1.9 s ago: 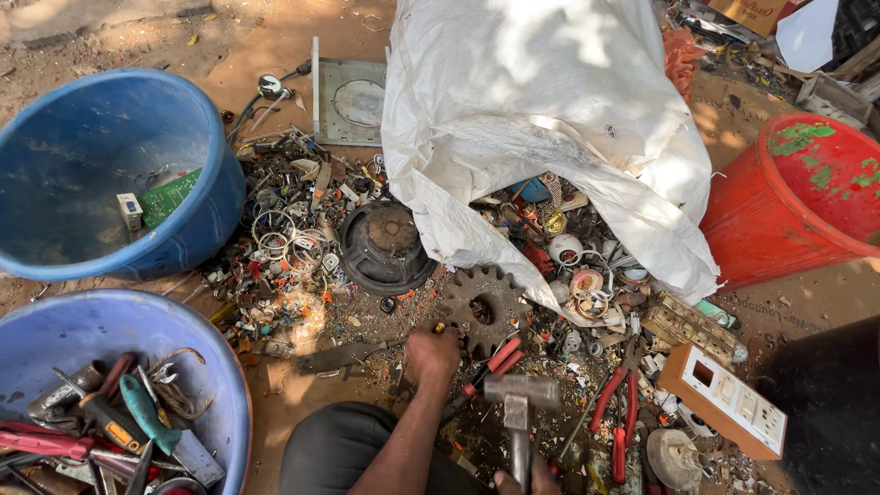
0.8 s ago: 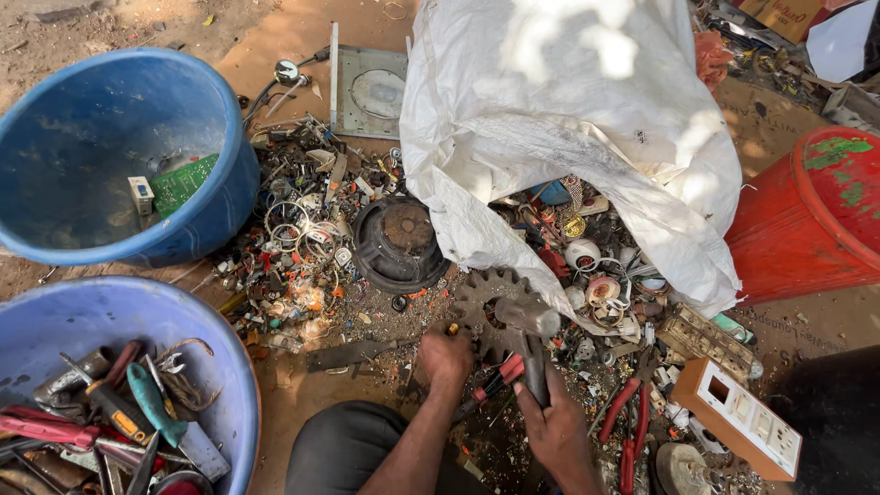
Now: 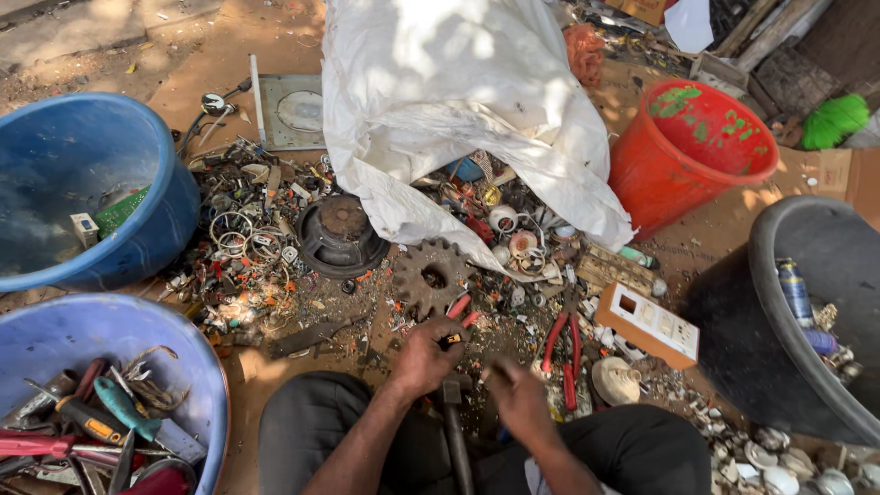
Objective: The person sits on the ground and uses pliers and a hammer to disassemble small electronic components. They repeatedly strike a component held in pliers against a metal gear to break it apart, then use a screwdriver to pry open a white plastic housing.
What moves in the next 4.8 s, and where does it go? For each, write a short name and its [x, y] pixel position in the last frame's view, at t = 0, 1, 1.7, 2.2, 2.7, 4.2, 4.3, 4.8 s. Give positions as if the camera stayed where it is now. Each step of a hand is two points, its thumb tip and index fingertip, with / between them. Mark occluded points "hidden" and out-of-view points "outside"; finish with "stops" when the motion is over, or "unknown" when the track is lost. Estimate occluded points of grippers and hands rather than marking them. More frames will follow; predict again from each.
metal hammer: [452, 419] [452, 419] [452, 419] [452, 419] [452, 419] [468, 303] [498, 299] [464, 300]
small brass and black component: [451, 340] [459, 409] [454, 402] [412, 364] [426, 324] [413, 297] [411, 309] [409, 299]
left hand: [460, 346]/[464, 337] [466, 417]/[472, 405] [460, 415]/[465, 405] [427, 368]/[430, 360] [431, 331]/[432, 323] [414, 309]/[407, 299] stops
right hand: [482, 382]/[484, 371] [478, 404]/[468, 409] [485, 394]/[467, 401] [542, 392]/[533, 386] [718, 457]/[737, 445] [461, 327]/[473, 319] [482, 325]/[489, 309] [461, 329]/[472, 331]

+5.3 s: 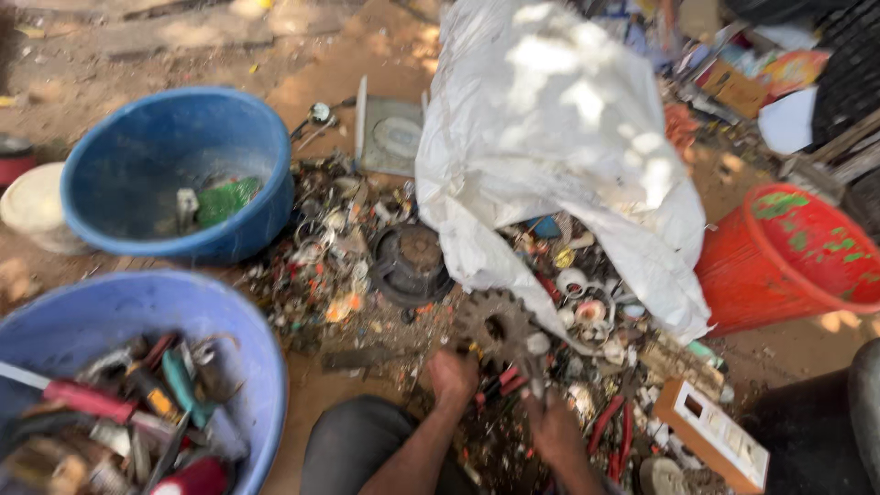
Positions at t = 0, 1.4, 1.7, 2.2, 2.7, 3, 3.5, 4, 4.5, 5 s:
metal hammer: [533, 366] [514, 362] [529, 389] [484, 464] [488, 471] stops
small brass and black component: [472, 348] hidden [474, 342] [488, 394] [511, 435] [504, 443] [596, 441] hidden hidden hidden
small white plastic housing: hidden hidden hidden hidden hidden hidden hidden hidden [582, 363] [520, 403]
left hand: [470, 341]/[466, 343] [474, 361]/[470, 340] [472, 354]/[467, 348] [490, 395]/[495, 389] [507, 442]/[509, 428] [501, 439]/[505, 429] [469, 401]/[477, 402] [467, 392]/[459, 385] [470, 375]/[457, 359] [517, 423]/[519, 398]
right hand: [521, 386]/[527, 393] [511, 380]/[518, 385] [523, 405]/[523, 421] [491, 472]/[499, 456] [535, 449]/[523, 454] [537, 460]/[540, 436] [621, 457]/[609, 451] [634, 387]/[630, 376] [585, 363]/[584, 354] [534, 423]/[537, 415]

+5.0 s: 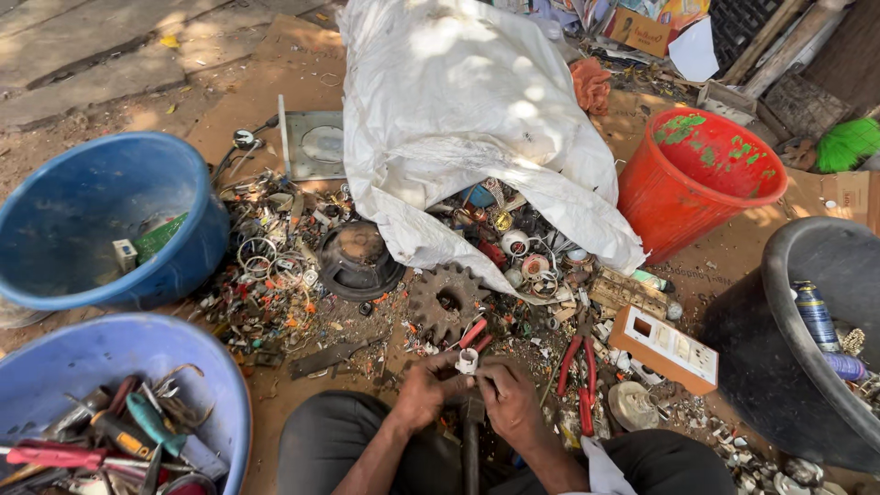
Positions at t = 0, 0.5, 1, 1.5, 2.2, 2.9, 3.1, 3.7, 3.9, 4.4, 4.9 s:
small white plastic housing: [467, 362] [459, 368] [460, 370] [457, 368] [461, 365] [437, 351] [424, 339] [400, 347] [401, 346] [404, 346] [403, 354]
left hand: [469, 380]/[469, 358] [460, 378]/[460, 355] [460, 377]/[461, 355] [459, 376]/[460, 352] [448, 355]/[461, 379] [439, 354]/[441, 343] [416, 341]/[422, 330] [389, 340]/[401, 334] [390, 339]/[402, 334] [394, 338]/[405, 332] [394, 343]/[402, 341]
right hand: [482, 376]/[483, 367] [479, 384]/[482, 367] [469, 383]/[473, 366] [467, 382]/[469, 364] [474, 373]/[467, 365] [464, 386]/[465, 367] [430, 440]/[429, 421] [476, 388]/[468, 374] [491, 379]/[481, 378] [502, 382]/[493, 374] [594, 367]/[598, 361]

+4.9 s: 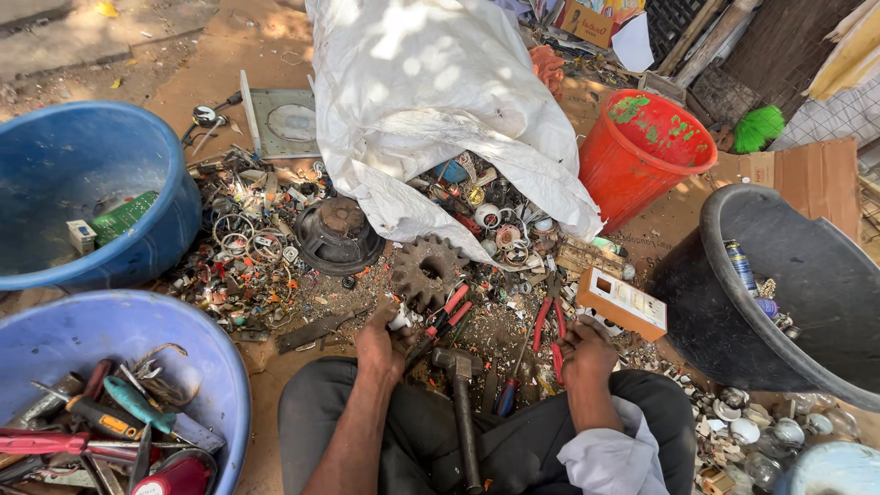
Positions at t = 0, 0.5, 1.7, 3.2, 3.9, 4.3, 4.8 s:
small white plastic housing: [399, 320] [398, 324] [409, 319] [413, 310] [425, 314] [428, 314] [438, 316]
thin green screwdriver: [457, 329] [457, 329] [457, 329] [476, 332] [453, 331] [454, 332] [458, 336]
left hand: [389, 311]/[397, 309] [391, 312]/[400, 310] [403, 309]/[414, 310] [399, 298]/[410, 302] [413, 298]/[423, 305] [417, 298]/[424, 306] [430, 304]/[436, 314]
right hand: [572, 321]/[575, 315] [589, 328]/[586, 320] [521, 315]/[520, 313] [484, 344]/[478, 334] [454, 335]/[454, 327] [454, 336]/[453, 331] [461, 342]/[461, 342]

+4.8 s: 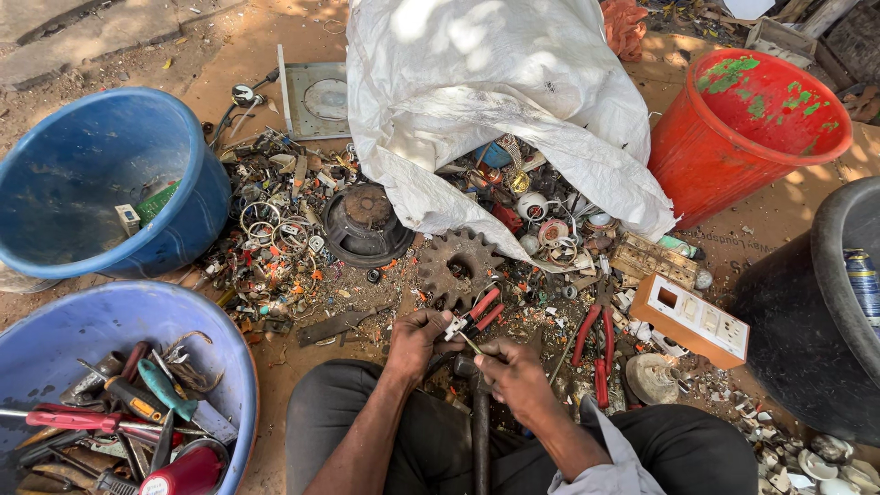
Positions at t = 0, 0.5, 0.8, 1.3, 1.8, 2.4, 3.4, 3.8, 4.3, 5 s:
small white plastic housing: [455, 327] [453, 330] [453, 329] [453, 332] [453, 329] [451, 328] [437, 322] [424, 313] [418, 334] [443, 359]
thin green screwdriver: [477, 351] [479, 354] [476, 350] [475, 353] [483, 360] [473, 350] [483, 357] [500, 350] [489, 355] [464, 393]
left hand: [447, 313]/[453, 323] [444, 314]/[450, 324] [443, 313]/[449, 323] [444, 317]/[450, 326] [442, 315]/[447, 324] [440, 316]/[448, 324] [422, 308]/[441, 314] [409, 302]/[418, 306] [413, 312]/[423, 319] [442, 332]/[442, 344]
right hand: [478, 359]/[480, 358] [473, 360]/[477, 350] [483, 355]/[480, 355] [480, 364]/[480, 359] [481, 353]/[479, 354] [473, 359]/[471, 351] [488, 369]/[489, 358] [507, 368]/[502, 348] [497, 373]/[494, 356] [470, 410]/[462, 396]

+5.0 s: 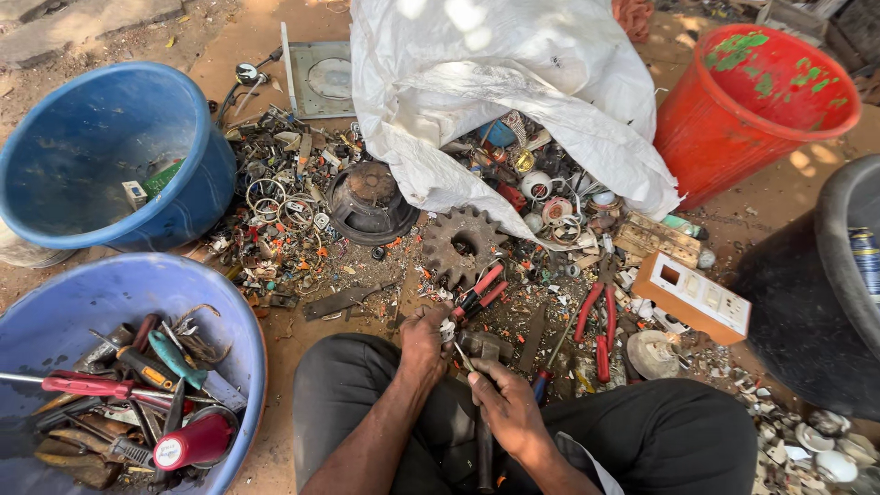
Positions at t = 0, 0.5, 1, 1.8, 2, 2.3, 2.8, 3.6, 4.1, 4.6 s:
thin green screwdriver: [467, 363] [470, 352] [468, 351] [467, 352] [468, 352] [471, 342] [477, 345] stops
right hand: [473, 380]/[466, 367] [476, 364]/[466, 354] [475, 361]/[464, 354] [474, 363]/[463, 356] [470, 364]/[464, 347] [477, 357]/[476, 335] [478, 355]/[487, 340] stops

